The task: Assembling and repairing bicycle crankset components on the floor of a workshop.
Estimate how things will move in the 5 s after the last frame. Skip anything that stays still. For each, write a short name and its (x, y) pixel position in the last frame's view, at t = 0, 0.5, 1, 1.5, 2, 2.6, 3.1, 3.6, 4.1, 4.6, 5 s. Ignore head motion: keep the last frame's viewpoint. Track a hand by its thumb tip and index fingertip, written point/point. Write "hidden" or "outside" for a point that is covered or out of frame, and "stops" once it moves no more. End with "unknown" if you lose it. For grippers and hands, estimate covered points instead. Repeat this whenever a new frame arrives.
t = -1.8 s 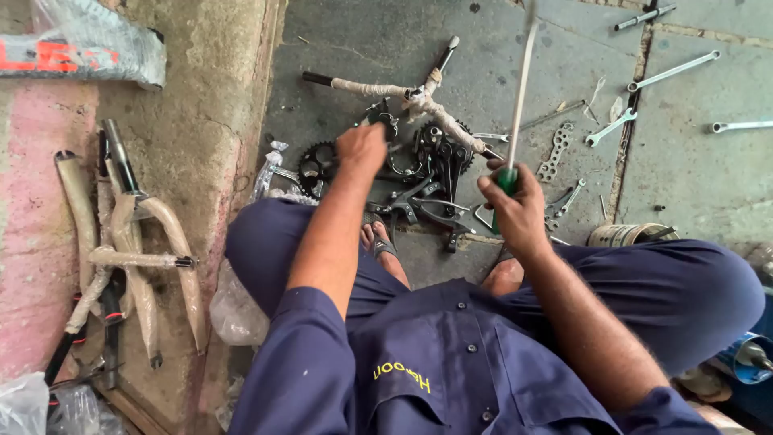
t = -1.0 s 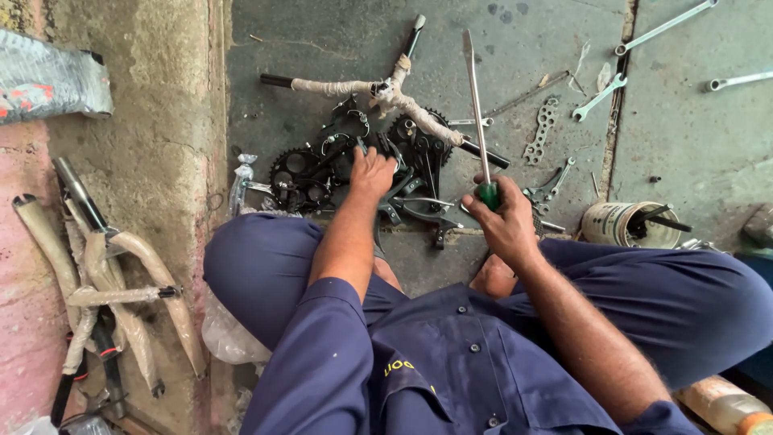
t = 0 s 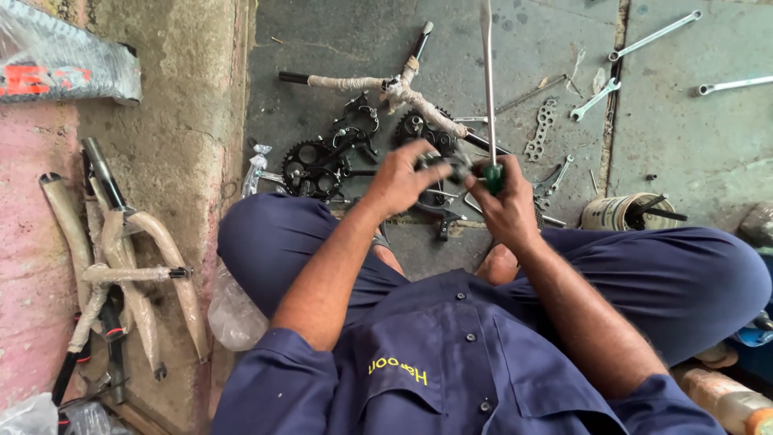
long green-handled screwdriver: (490, 103) (425, 182) (425, 177) (428, 185) (430, 185) (440, 193) (431, 193) (411, 193) stops
black brake caliper: (442, 164) (367, 107) (370, 105) (375, 109) (378, 114) (379, 117) (414, 142) (451, 158) (460, 186) (468, 194) (468, 193)
left hand: (455, 177)/(447, 166) (386, 111)/(364, 108) (391, 111)/(369, 109) (391, 109)/(371, 107) (395, 118)/(377, 115) (395, 120)/(380, 108) (432, 149)/(419, 134) (449, 144)/(443, 120) (463, 171)/(481, 183) (489, 204)/(486, 185) (486, 203)/(479, 179)
right hand: (468, 179)/(484, 170) (480, 234)/(484, 200) (488, 226)/(482, 205) (478, 235)/(482, 205) (478, 233)/(480, 216) (483, 229)/(481, 212) (464, 218)/(470, 198) (476, 177)/(467, 172) (498, 178)/(504, 175) (514, 179)/(512, 171) (514, 186)/(509, 173)

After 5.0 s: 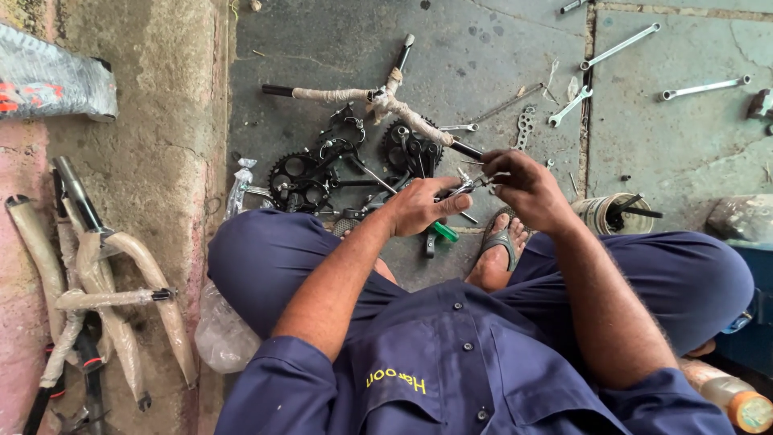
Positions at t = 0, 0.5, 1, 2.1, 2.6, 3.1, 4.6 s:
black brake caliper: (453, 193) (446, 188) (447, 192) (396, 148) (418, 151) (424, 157) (434, 168)
red-handled pliers: hidden hidden hidden (428, 221) (427, 218) (427, 215) (493, 153)
left hand: (468, 204)/(457, 183) (462, 198)/(455, 180) (463, 205)/(456, 192) (374, 124)/(394, 115) (391, 135)/(433, 132) (393, 139)/(433, 134) (407, 152)/(437, 151)
right hand: (491, 188)/(486, 175) (490, 187)/(486, 177) (486, 175)/(500, 186) (434, 267)/(429, 250) (425, 233)/(425, 226) (421, 239)/(419, 225) (503, 190)/(500, 169)

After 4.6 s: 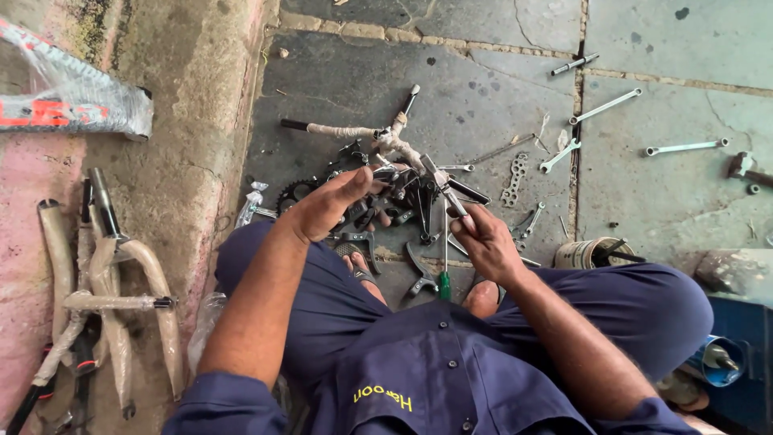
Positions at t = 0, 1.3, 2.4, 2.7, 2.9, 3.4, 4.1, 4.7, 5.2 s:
black brake caliper: (389, 193) (391, 202) (368, 174) (415, 215) (403, 213) (373, 188) (408, 234) (389, 214) (380, 193)
red-handled pliers: (447, 193) (447, 210) (434, 207) (444, 208) (439, 207) (427, 211) (435, 217) (431, 221) (424, 210)
left hand: (362, 173)/(397, 185) (387, 174)/(401, 213) (359, 122)/(352, 136) (437, 264)/(416, 259) (380, 167)/(373, 160) (393, 181)/(353, 142) (413, 248)/(409, 215) (404, 235)/(388, 187) (403, 219)/(396, 183)
right hand: (454, 224)/(453, 207) (443, 249)/(442, 229) (442, 248)/(440, 228) (445, 245)/(448, 227) (440, 250)/(442, 233) (439, 257)/(437, 237) (439, 257)/(440, 235) (439, 260)/(433, 239) (433, 243)/(437, 231)

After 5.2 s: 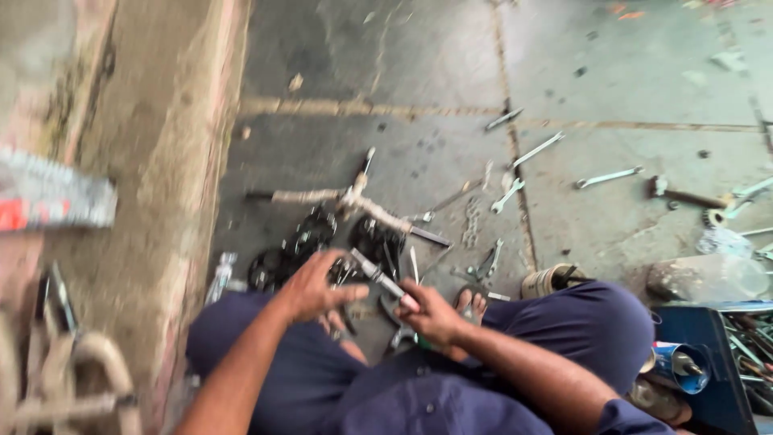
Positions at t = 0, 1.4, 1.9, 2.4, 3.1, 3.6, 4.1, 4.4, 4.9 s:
black brake caliper: (341, 273) (377, 284) (395, 307) (372, 273) (374, 270) (376, 278) (395, 292) (392, 286) (382, 278)
red-handled pliers: (385, 282) (376, 349) stops
L-shaped steel socket wrench: hidden hidden hidden (424, 315) (419, 277) (402, 291) (427, 293) (421, 295) (425, 282)
left hand: (365, 294)/(356, 261) (322, 249)/(327, 247) (393, 290)/(405, 288) (385, 296)/(378, 259) (378, 285)/(367, 247) (383, 297)/(385, 253) (401, 319)/(405, 277) (391, 315)/(398, 267) (371, 258)/(400, 264)
right hand: (398, 313)/(401, 300) (405, 283)/(396, 275) (403, 296)/(397, 289) (421, 318)/(415, 308) (416, 283)/(423, 293) (403, 284)/(405, 291) (401, 293)/(389, 285) (398, 288)/(388, 280) (394, 273)/(395, 257)

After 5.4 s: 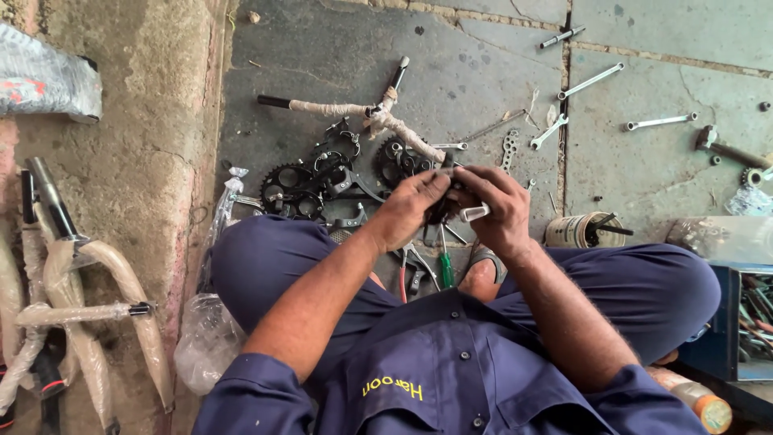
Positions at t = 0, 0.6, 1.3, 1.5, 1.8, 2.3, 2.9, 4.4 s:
black brake caliper: (444, 191) (432, 180) (433, 178) (430, 180) (433, 183) (434, 180) (426, 181) (427, 172)
L-shaped steel socket wrench: (488, 210) (477, 205) (505, 224) (494, 215) (576, 140) (480, 195) (502, 189) (477, 224)
left hand: (440, 174)/(460, 172) (436, 169)/(445, 162) (432, 162)/(448, 159) (427, 163)/(446, 158) (434, 167)/(450, 163) (433, 168)/(449, 162) (426, 164)/(441, 161) (449, 177)/(446, 164)
right hand: (453, 190)/(458, 168) (461, 195)/(454, 203) (506, 172)/(494, 182) (498, 197)/(490, 187) (548, 149)/(556, 124) (481, 192)/(462, 165) (492, 185)/(487, 174) (446, 198)/(449, 204)

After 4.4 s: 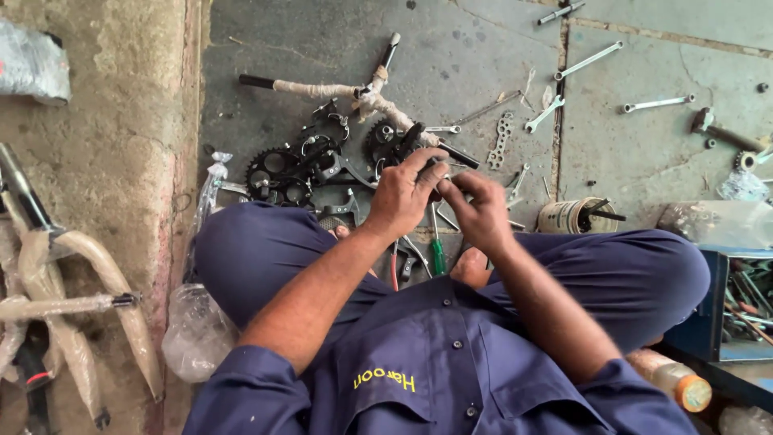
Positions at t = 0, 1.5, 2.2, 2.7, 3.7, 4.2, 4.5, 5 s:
black brake caliper: (422, 160) (417, 158) (430, 154) (425, 153) (422, 153) (429, 171) (442, 181) (442, 186)
L-shaped steel socket wrench: (473, 213) (519, 163) (479, 210) (481, 200) (529, 162) (517, 179) (489, 215) (484, 225)
left hand: (445, 165)/(441, 151) (446, 168)/(443, 160) (450, 163)/(452, 153) (452, 162)/(448, 151) (450, 160)/(448, 153) (435, 150)/(438, 147) (415, 139)/(440, 148) (434, 163)/(452, 182)
right hand: (442, 187)/(444, 192) (443, 184)/(457, 186) (452, 178)/(450, 186) (449, 181)/(451, 183) (452, 181)/(456, 183) (443, 193)/(461, 187) (460, 192)/(452, 186) (436, 219)/(438, 204)

